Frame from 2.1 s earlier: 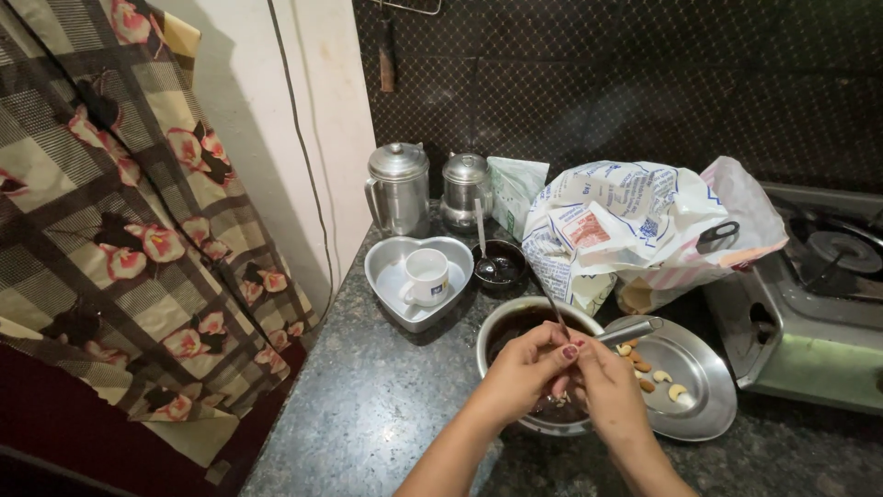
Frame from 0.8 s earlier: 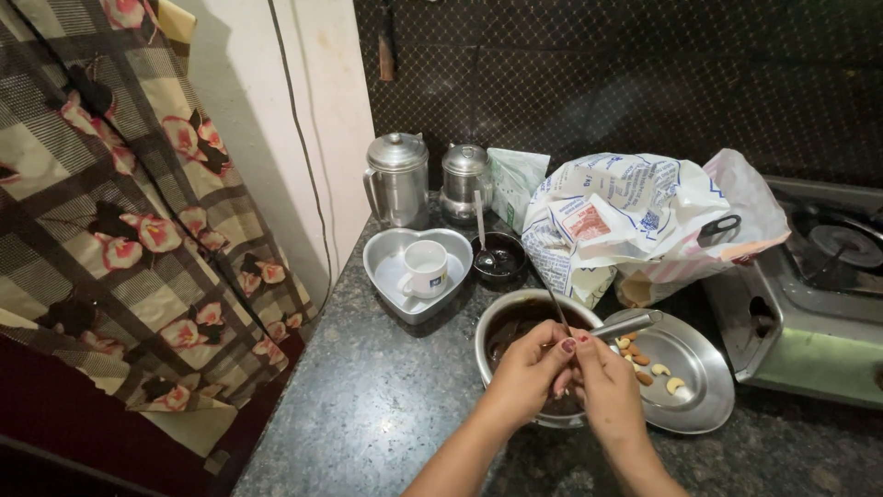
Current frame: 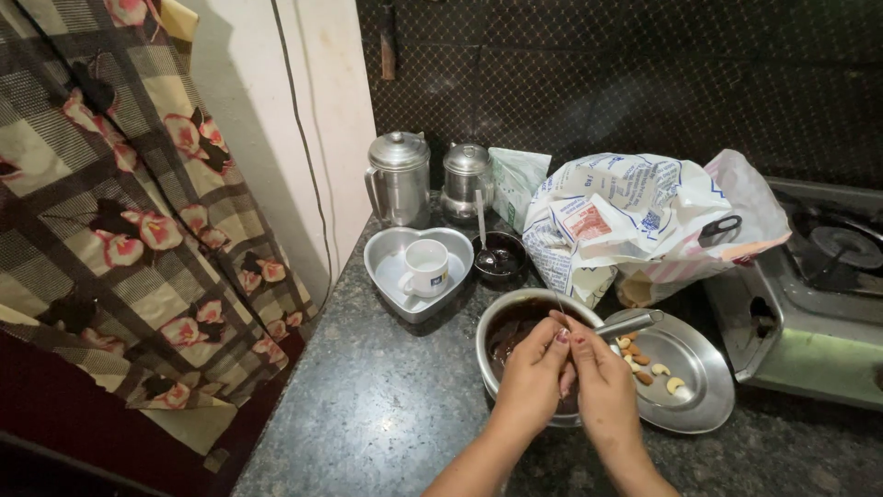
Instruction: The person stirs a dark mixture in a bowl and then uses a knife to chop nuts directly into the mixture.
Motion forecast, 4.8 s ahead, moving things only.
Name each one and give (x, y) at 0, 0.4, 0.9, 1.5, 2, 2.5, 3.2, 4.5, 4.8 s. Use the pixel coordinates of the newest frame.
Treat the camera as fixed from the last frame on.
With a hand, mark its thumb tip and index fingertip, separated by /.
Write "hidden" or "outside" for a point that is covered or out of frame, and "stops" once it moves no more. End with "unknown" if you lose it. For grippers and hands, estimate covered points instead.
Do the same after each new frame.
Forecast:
knife with teal handle: (575, 345) (580, 339) (577, 347) (585, 345) (585, 349) (577, 346) (581, 368) stops
left hand: (564, 333)/(578, 343) (575, 333)/(568, 349) (578, 334)/(567, 346) (583, 337)/(569, 352) (581, 337)/(570, 354) (584, 332)/(570, 345) (543, 338)/(547, 329) (581, 351)/(569, 350) (587, 366)/(567, 360)
right hand: (578, 335)/(560, 322) (587, 342)/(578, 311) (579, 336)/(568, 326) (576, 338)/(577, 303) (575, 340)/(574, 312) (583, 337)/(564, 332) (581, 348)/(561, 338) (588, 346)/(576, 339) (596, 335)/(571, 348)

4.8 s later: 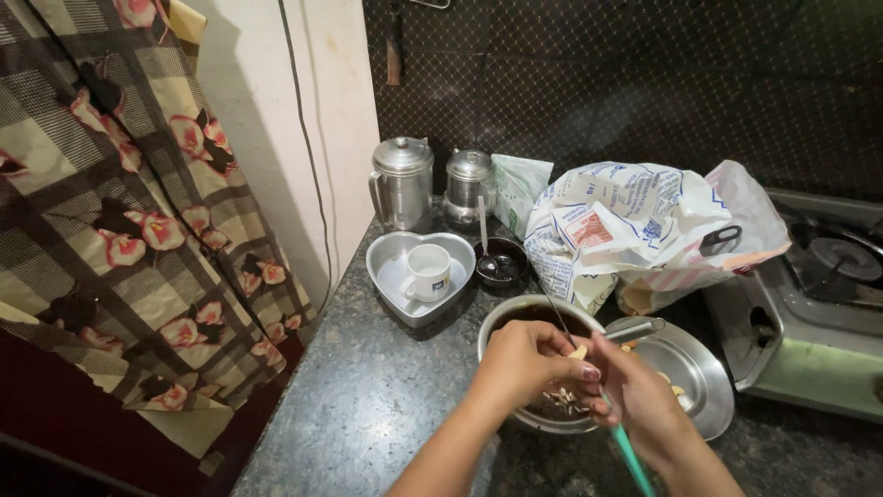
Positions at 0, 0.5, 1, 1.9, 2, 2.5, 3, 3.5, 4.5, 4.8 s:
knife with teal handle: (588, 373) (591, 365) (590, 364) (595, 356) stops
left hand: (590, 372)/(570, 365) (580, 344)/(576, 351) (589, 347)/(581, 354) (593, 346)/(581, 347) (589, 345)/(579, 349) (596, 351)/(586, 345) (588, 348)/(584, 349) (590, 351)/(584, 348) (588, 349)/(579, 351) (594, 354)/(582, 352)
right hand: (600, 341)/(574, 353) (597, 338)/(563, 318) (602, 336)/(570, 314) (603, 327)/(568, 317) (605, 327)/(568, 317) (607, 333)/(577, 321) (603, 329)/(569, 311) (605, 335)/(575, 321) (608, 335)/(569, 330) (606, 333)/(567, 334)

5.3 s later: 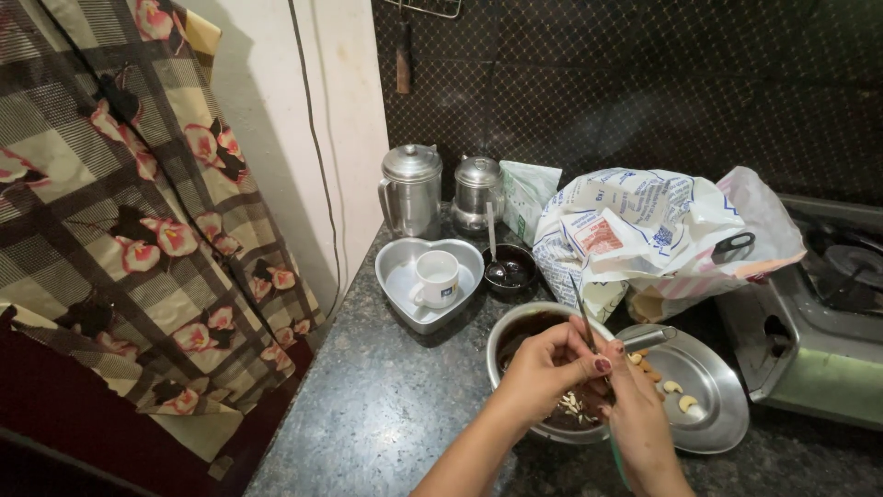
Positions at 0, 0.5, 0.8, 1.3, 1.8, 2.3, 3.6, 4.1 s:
knife with teal handle: (597, 362) (604, 365) (601, 365) (594, 362) (597, 360) (600, 364) (600, 381) (597, 383)
left hand: (601, 361)/(590, 364) (610, 364)/(594, 362) (601, 362)/(589, 363) (599, 357)/(587, 362) (599, 356)/(592, 358) (600, 357)/(592, 363) (570, 358)/(571, 365) (574, 352)/(568, 367)
right hand: (618, 342)/(579, 329) (622, 343)/(586, 365) (619, 343)/(582, 362) (614, 350)/(576, 343) (611, 350)/(579, 335) (616, 350)/(581, 345) (601, 353)/(584, 373) (598, 357)/(578, 363)

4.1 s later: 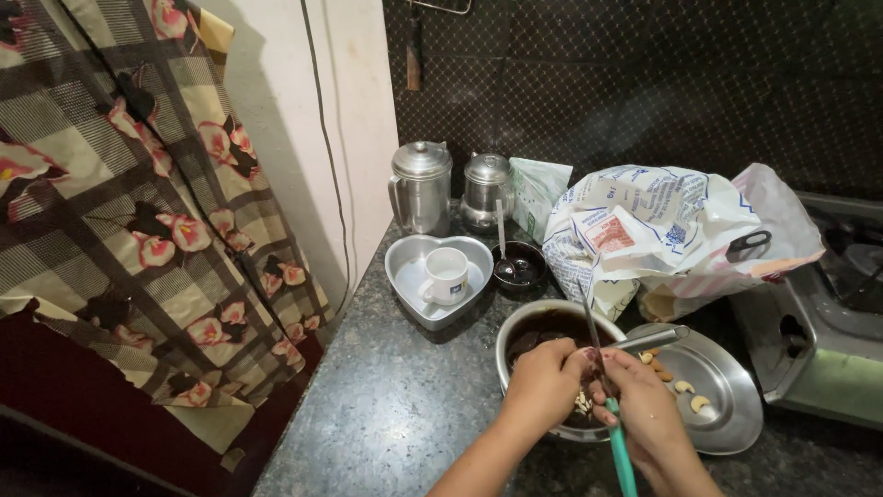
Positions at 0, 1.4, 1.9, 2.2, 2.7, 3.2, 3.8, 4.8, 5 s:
knife with teal handle: (606, 381) (598, 368) (589, 358) (588, 352) (597, 351) (608, 356) (615, 364) (609, 349) (613, 338)
pale cashew nut pieces: hidden hidden hidden hidden hidden hidden (583, 364) (561, 371) (565, 374)
left hand: (583, 349)/(577, 364) (578, 345)/(567, 351) (582, 342)/(583, 358) (581, 337)/(582, 352) (579, 338)/(574, 360) (574, 330)/(572, 348) (560, 343)/(556, 350) (555, 339)/(588, 336) (565, 351)/(589, 350)
right hand: (607, 355)/(587, 360) (578, 371)/(583, 349) (583, 360)/(584, 352) (589, 353)/(585, 347) (583, 355)/(581, 337) (588, 348)/(588, 349) (593, 362)/(574, 366) (588, 348)/(558, 345) (587, 323)/(564, 328)

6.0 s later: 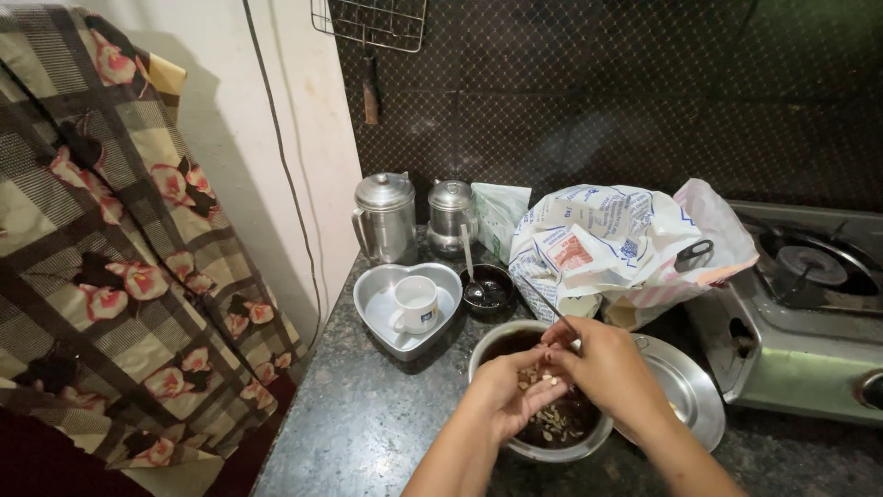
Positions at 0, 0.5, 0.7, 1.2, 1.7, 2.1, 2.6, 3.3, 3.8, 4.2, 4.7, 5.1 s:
knife with teal handle: (579, 345) (563, 344) (567, 343) (568, 346) (582, 342) (582, 344) (584, 351) (555, 348) (580, 350) (593, 351) (579, 362) (574, 362)
pale cashew nut pieces: (538, 378) (533, 376) (533, 379) (533, 388) (539, 356) (540, 359) (532, 380) (529, 386) (536, 355) (540, 349) (546, 361) (536, 360)
left hand: (535, 350)/(551, 355) (536, 357)/(549, 358) (538, 362)/(548, 365) (537, 367)/(548, 369) (532, 354)/(544, 358) (537, 366)/(539, 369) (538, 361)/(550, 361) (516, 343)/(538, 351) (535, 352)/(539, 366) (536, 343)/(537, 354) (534, 350)/(543, 367) (523, 350)/(534, 366)
right hand: (550, 353)/(550, 339) (548, 370)/(549, 350) (550, 364)/(549, 350) (553, 374)/(545, 351) (550, 362)/(554, 352) (550, 369)/(560, 359) (559, 361)/(560, 351) (536, 373)/(537, 362) (544, 361)/(549, 353) (550, 352)/(548, 349) (559, 341)/(556, 359) (557, 341)/(546, 336)

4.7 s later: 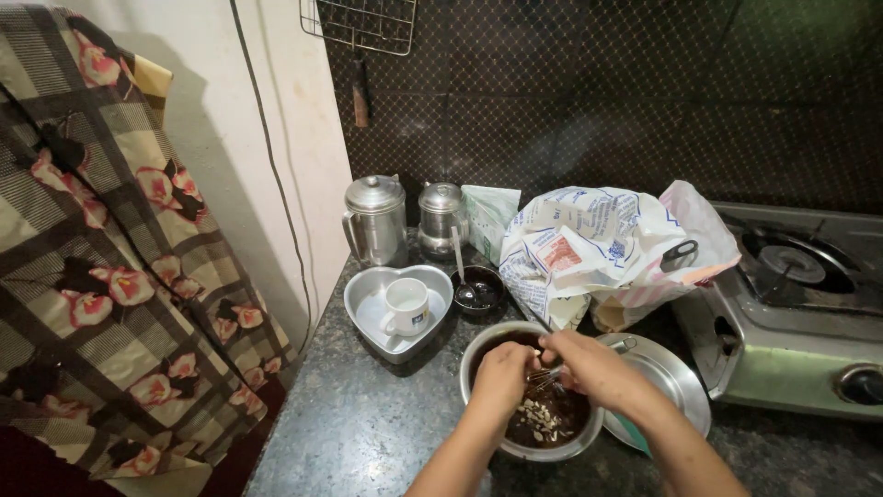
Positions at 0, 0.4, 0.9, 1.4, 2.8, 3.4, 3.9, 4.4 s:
knife with teal handle: (570, 363) (564, 363) (554, 361) (550, 356) (561, 365) (569, 368) (575, 357) (554, 361)
pale cashew nut pieces: (537, 363) (527, 362) hidden hidden (523, 379) (521, 377) (520, 374) hidden
left hand: (525, 352)/(534, 369) (514, 352)/(525, 368) (523, 348)/(534, 360) (527, 343)/(533, 347) (518, 379)/(535, 361) (530, 378)/(534, 363) (512, 346)/(534, 354) (515, 369)/(520, 350)
right hand: (549, 343)/(547, 361) (548, 343)/(537, 338) (538, 340)/(539, 320) (541, 334)/(536, 318) (545, 361)/(549, 326) (547, 380)/(554, 346) (564, 362)/(562, 327) (543, 368)/(531, 338)

